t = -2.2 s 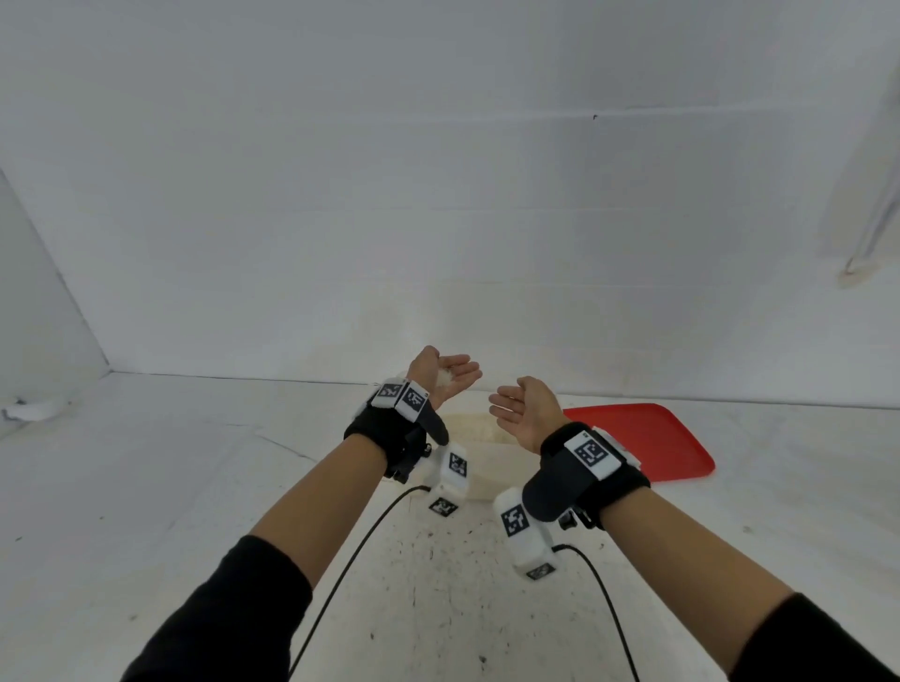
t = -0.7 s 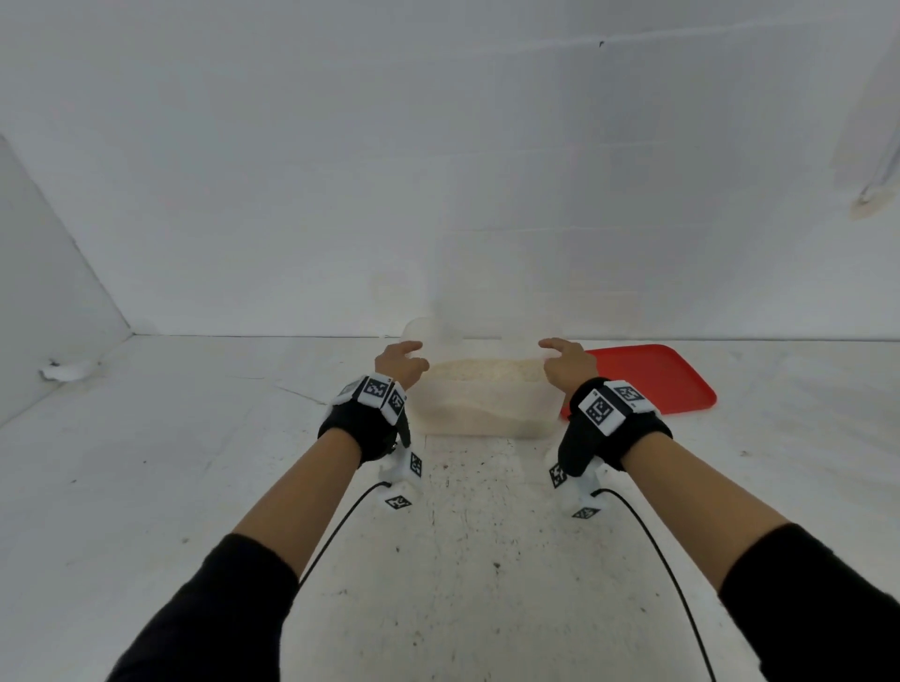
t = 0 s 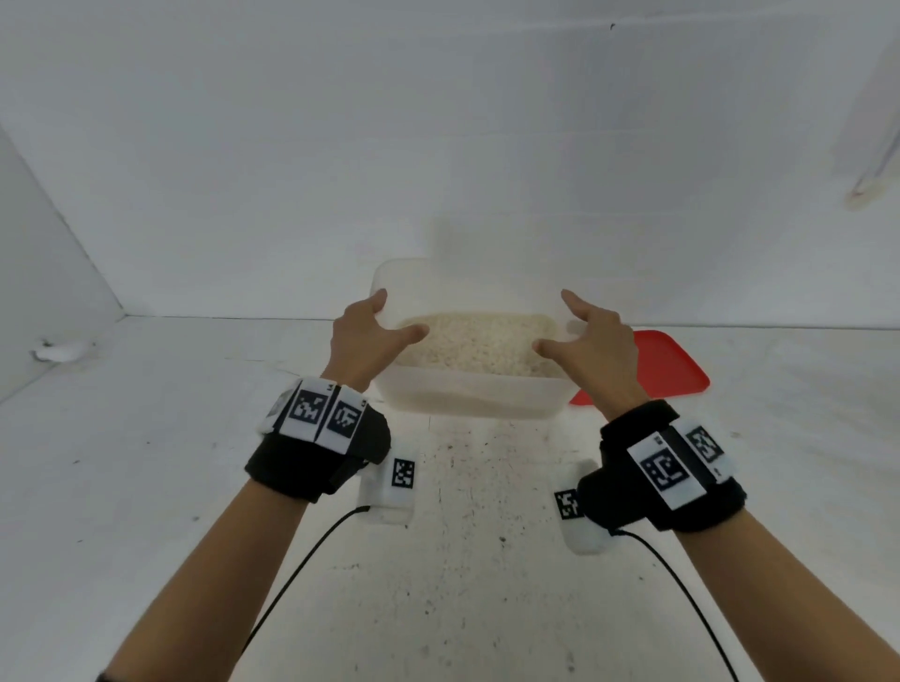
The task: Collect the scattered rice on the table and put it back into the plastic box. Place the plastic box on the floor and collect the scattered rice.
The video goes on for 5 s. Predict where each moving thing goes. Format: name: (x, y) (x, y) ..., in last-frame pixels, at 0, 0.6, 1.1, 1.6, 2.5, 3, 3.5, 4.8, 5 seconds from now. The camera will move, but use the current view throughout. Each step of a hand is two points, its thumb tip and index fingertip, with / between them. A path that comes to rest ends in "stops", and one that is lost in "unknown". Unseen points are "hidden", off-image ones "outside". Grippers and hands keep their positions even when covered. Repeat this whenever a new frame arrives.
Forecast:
translucent plastic box of rice: (478, 345) (439, 479) outside hidden outside outside outside outside outside
left hand: (425, 319)/(376, 284) (369, 467)/(335, 389) outside/(267, 560) unknown
right hand: (536, 339)/(567, 286) (496, 510)/(550, 439) outside unknown

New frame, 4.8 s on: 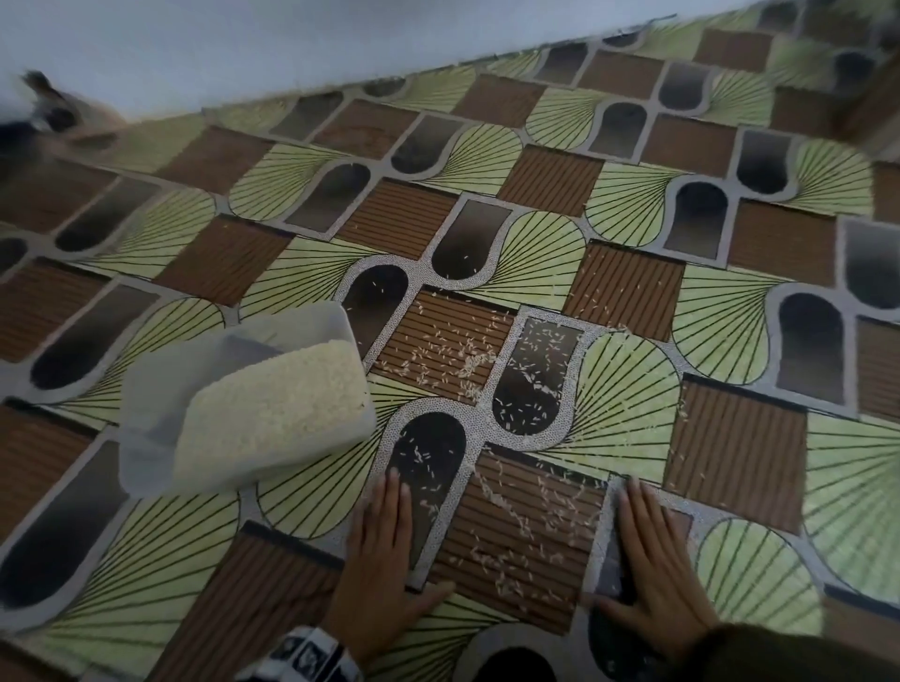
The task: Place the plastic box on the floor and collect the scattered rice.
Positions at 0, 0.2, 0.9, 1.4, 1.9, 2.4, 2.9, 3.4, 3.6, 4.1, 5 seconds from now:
left hand: (459, 584)/(405, 495) (484, 501)/(432, 431) (468, 528)/(431, 467) (425, 468)/(431, 432) (368, 510)/(382, 466) (443, 502)/(451, 439) (524, 541)/(539, 483) (543, 487)/(558, 442) (559, 518)/(603, 482) (611, 677)/(644, 619) (547, 587)/(575, 541)
right hand: (573, 597)/(612, 500) (520, 518)/(562, 442) (507, 626)/(537, 502) (542, 634)/(497, 591) (443, 532)/(422, 480) (550, 641)/(505, 590) (636, 512)/(624, 450) (669, 521)/(668, 463) (677, 485)/(678, 431) (756, 571)/(757, 518) (630, 499)/(632, 436)

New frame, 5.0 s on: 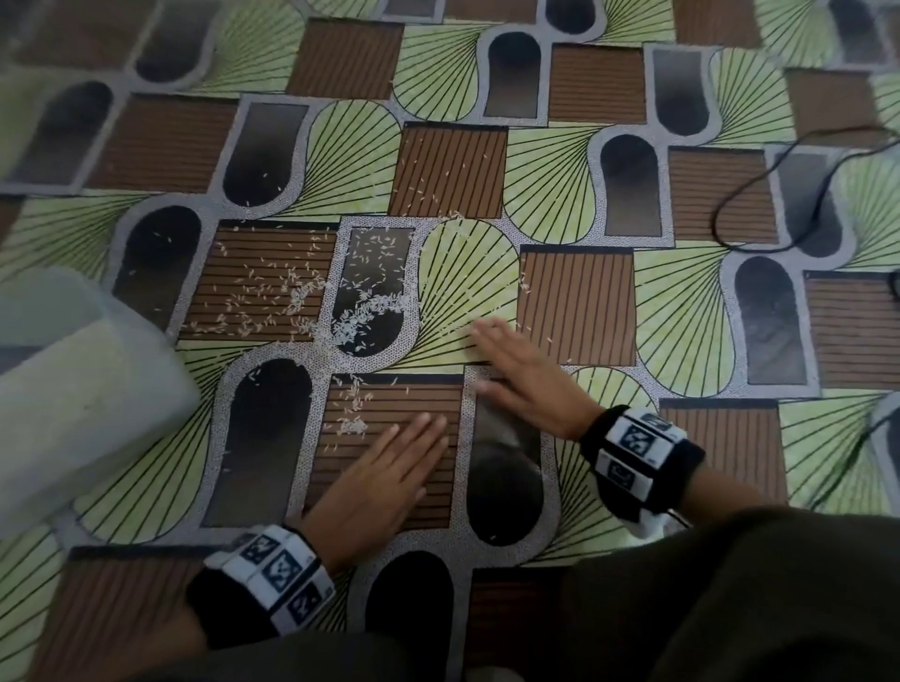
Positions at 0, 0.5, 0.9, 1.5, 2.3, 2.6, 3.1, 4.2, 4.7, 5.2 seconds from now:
scattered white rice grains: (337, 309) (337, 307) (342, 299) (337, 305) (335, 299) (341, 301) (335, 298) stops
left hand: (422, 490)/(443, 438) (468, 561)/(505, 514) (369, 394)/(367, 345) (388, 476)/(399, 414) (406, 380)/(408, 317) (403, 363)/(395, 319) (388, 354)/(374, 312) (319, 392)/(272, 366) (334, 392)/(282, 366) (320, 389)/(273, 351)
right hand: (473, 383)/(473, 322) (563, 367)/(602, 310) (467, 384)/(492, 321) (514, 378)/(549, 307) (599, 374)/(623, 325) (576, 486)/(625, 426) (455, 415)/(482, 358) (405, 364)/(411, 290) (597, 283)/(659, 254) (411, 354)/(436, 283)

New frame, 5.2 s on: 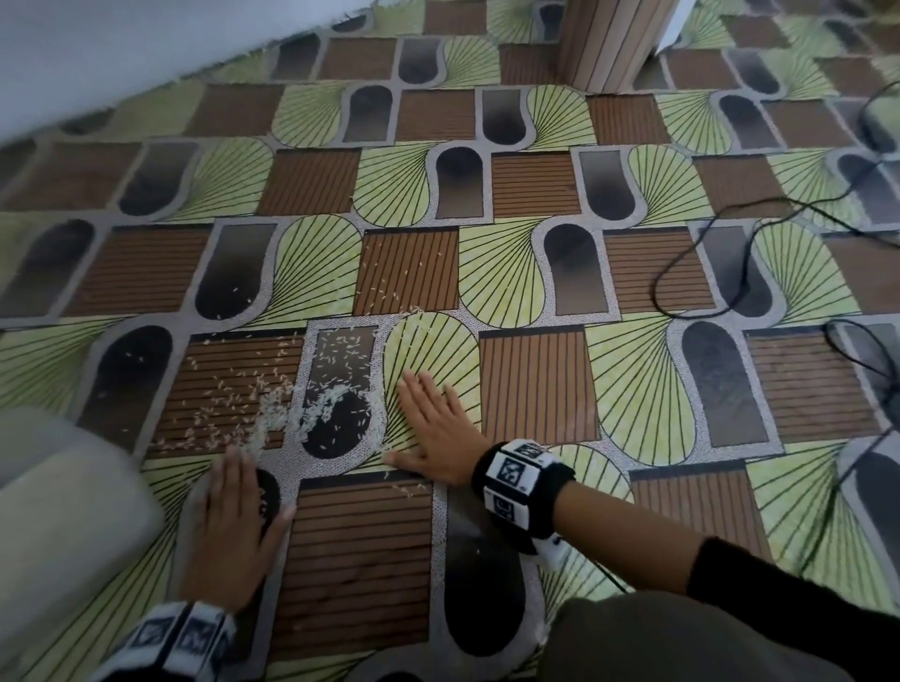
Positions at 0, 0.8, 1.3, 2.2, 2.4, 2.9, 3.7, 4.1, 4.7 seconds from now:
scattered white rice grains: (295, 405) (296, 404) (290, 408) (289, 406) (279, 414) stops
left hand: (289, 498)/(242, 460) (286, 509)/(246, 458) (296, 612)/(298, 537) (277, 556)/(277, 482) (240, 631)/(177, 558) (291, 524)/(247, 473) (252, 601)/(205, 512) (253, 540)/(180, 495) (265, 523)/(195, 473)
right hand: (376, 454)/(399, 377) (401, 496)/(412, 440) (443, 564)/(449, 486) (364, 546)/(365, 487) (356, 541)/(362, 463) (357, 563)/(371, 466) (370, 515)/(373, 466) (380, 529)/(387, 457) (356, 475)/(398, 426)

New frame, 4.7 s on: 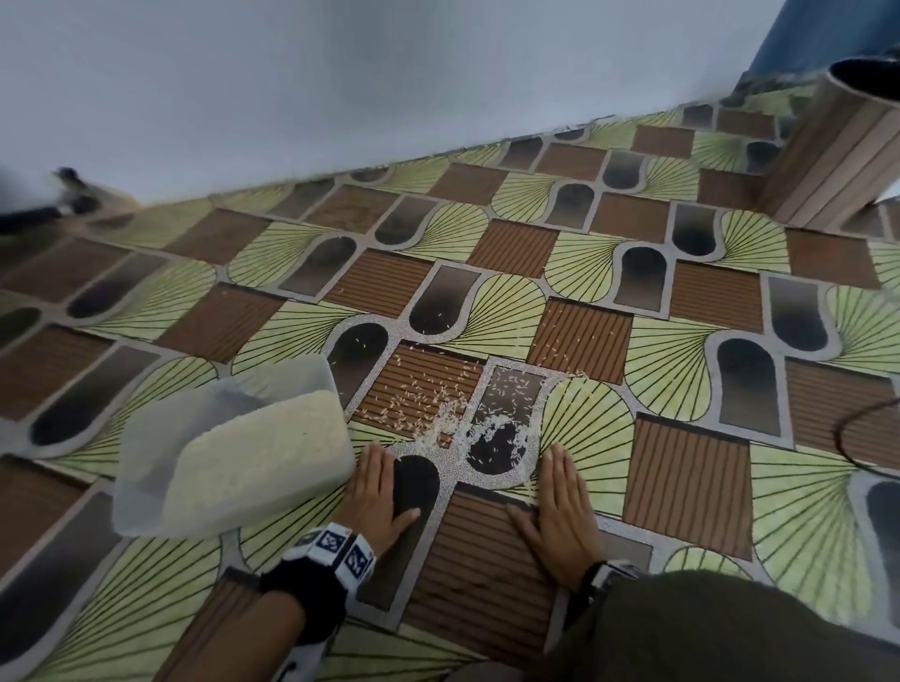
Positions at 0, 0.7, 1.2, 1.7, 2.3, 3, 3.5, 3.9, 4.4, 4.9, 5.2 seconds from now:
translucent plastic box of rice: (233, 449) (233, 449) (233, 449) (233, 449) (233, 449) (207, 454) (135, 475) stops
scattered white rice grains: (467, 422) (469, 418) (462, 414) (456, 419) (460, 428) (460, 429) (461, 428) (459, 427) (459, 428) (461, 436) (447, 416)
left hand: (421, 505)/(383, 444) (418, 451)/(387, 427) (416, 416)/(383, 400) (429, 419)/(404, 376) (417, 413)/(378, 386) (380, 403)/(343, 382) (320, 408)/(290, 394) (401, 420)/(367, 395) (343, 340)/(299, 337) (411, 369)/(382, 349) (309, 277)/(269, 274)
right hand: (508, 495)/(543, 469) (544, 370)/(562, 334) (514, 384)/(514, 344) (470, 411)/(457, 375) (467, 332)/(476, 302) (452, 407)/(432, 364) (460, 360)/(454, 342) (461, 374)/(457, 341) (476, 362)/(475, 329) (472, 367)/(479, 337) (473, 372)/(477, 335)

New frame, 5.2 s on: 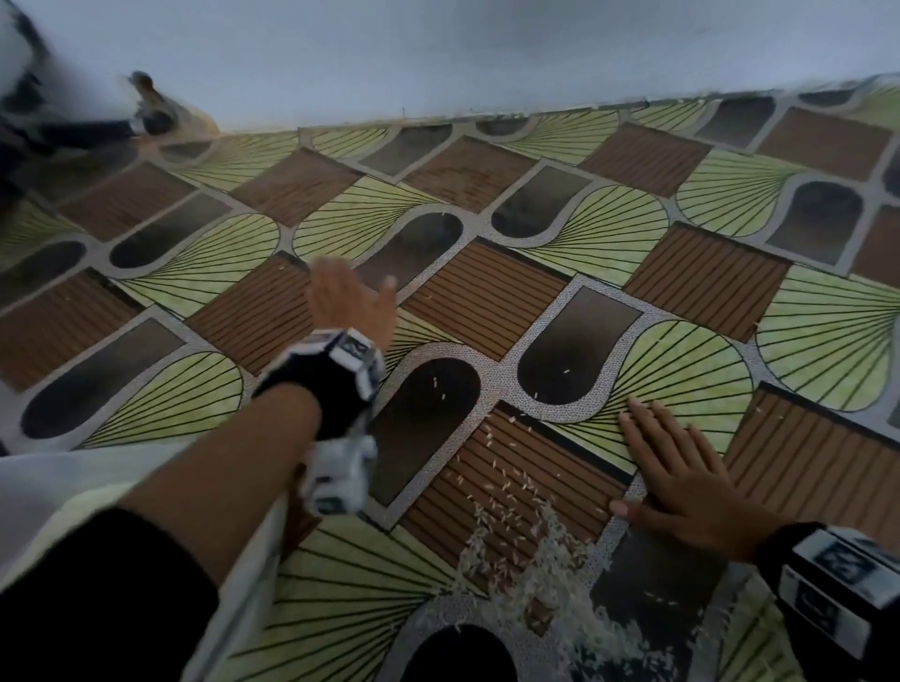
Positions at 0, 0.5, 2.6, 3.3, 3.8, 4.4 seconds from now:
scattered white rice grains: (555, 588) (534, 526) (534, 526) (546, 556) (574, 595) (566, 591)
left hand: (387, 274)/(335, 257) (318, 275)/(283, 259) (444, 211)/(437, 201) (529, 453)/(548, 392) (518, 398)/(468, 349) (410, 449)/(409, 420)
right hand: (604, 487)/(619, 413) (600, 497)/(610, 416) (604, 492)/(611, 428) (599, 491)/(606, 411) (636, 517)/(628, 400) (689, 395)/(745, 349)

